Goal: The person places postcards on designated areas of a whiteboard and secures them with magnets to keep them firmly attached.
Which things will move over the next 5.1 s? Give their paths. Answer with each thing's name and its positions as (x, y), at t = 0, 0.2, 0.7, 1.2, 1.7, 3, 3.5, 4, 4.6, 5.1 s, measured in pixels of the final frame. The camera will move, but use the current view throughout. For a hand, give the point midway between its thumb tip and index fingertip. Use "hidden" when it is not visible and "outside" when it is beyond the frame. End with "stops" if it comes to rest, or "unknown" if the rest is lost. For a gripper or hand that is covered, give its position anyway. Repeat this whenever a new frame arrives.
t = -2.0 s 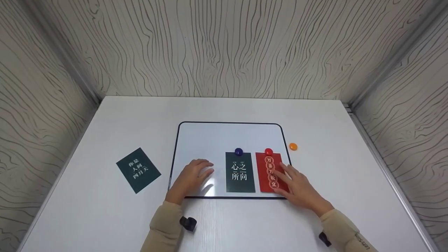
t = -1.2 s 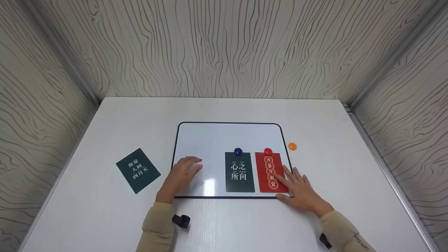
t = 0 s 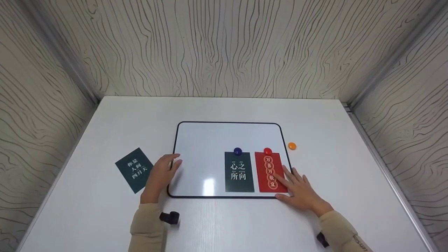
left hand: (187, 165) (182, 164) (172, 164) (161, 166) (148, 170) (134, 180) (133, 180) (133, 178) stops

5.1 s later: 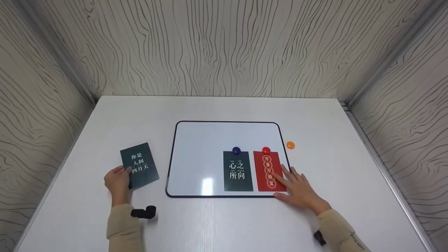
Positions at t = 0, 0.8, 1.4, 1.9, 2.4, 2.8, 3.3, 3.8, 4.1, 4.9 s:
dark green postcard with three lines of white text: (139, 166) (152, 160) (160, 157) (169, 156) (174, 158) (179, 159) (182, 160) (188, 162) (191, 163) (197, 166)
left hand: (131, 174) (144, 167) (153, 164) (162, 163) (167, 163) (172, 165) (176, 165) (182, 166) (186, 168) (191, 169)

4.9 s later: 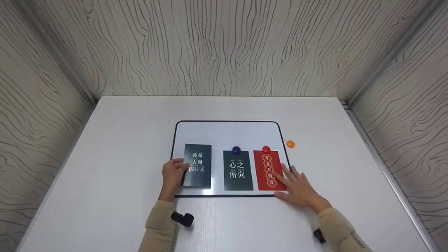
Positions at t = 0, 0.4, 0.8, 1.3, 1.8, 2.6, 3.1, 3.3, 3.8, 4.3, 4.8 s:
left hand: (192, 169) (194, 169) (195, 170) (195, 172) (196, 172) (195, 175) (193, 172) (192, 172) (203, 177) (209, 184) (209, 185)

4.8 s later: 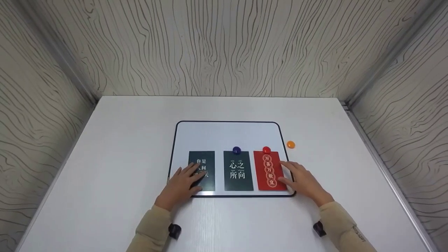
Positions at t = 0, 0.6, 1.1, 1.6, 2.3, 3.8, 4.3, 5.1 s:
round orange magnet: (290, 144) (290, 144) (290, 144) (290, 144) (290, 144) (291, 144) (287, 144) (278, 144)
right hand: (285, 176) (292, 166) (295, 161) (299, 157) (299, 153) (297, 151) (293, 151) (284, 151)

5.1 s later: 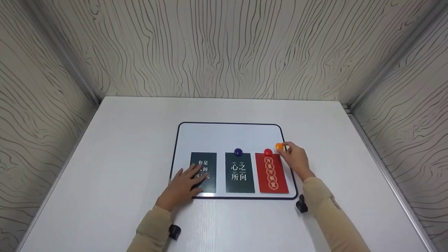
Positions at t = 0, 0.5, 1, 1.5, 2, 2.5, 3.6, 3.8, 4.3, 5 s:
round orange magnet: (279, 146) (271, 147) (262, 148) (255, 149) (247, 149) (240, 150) (227, 151) (225, 150) (218, 149) (212, 150)
right hand: (286, 153) (277, 154) (267, 156) (261, 157) (253, 157) (245, 158) (233, 158) (231, 157) (224, 156) (218, 156)

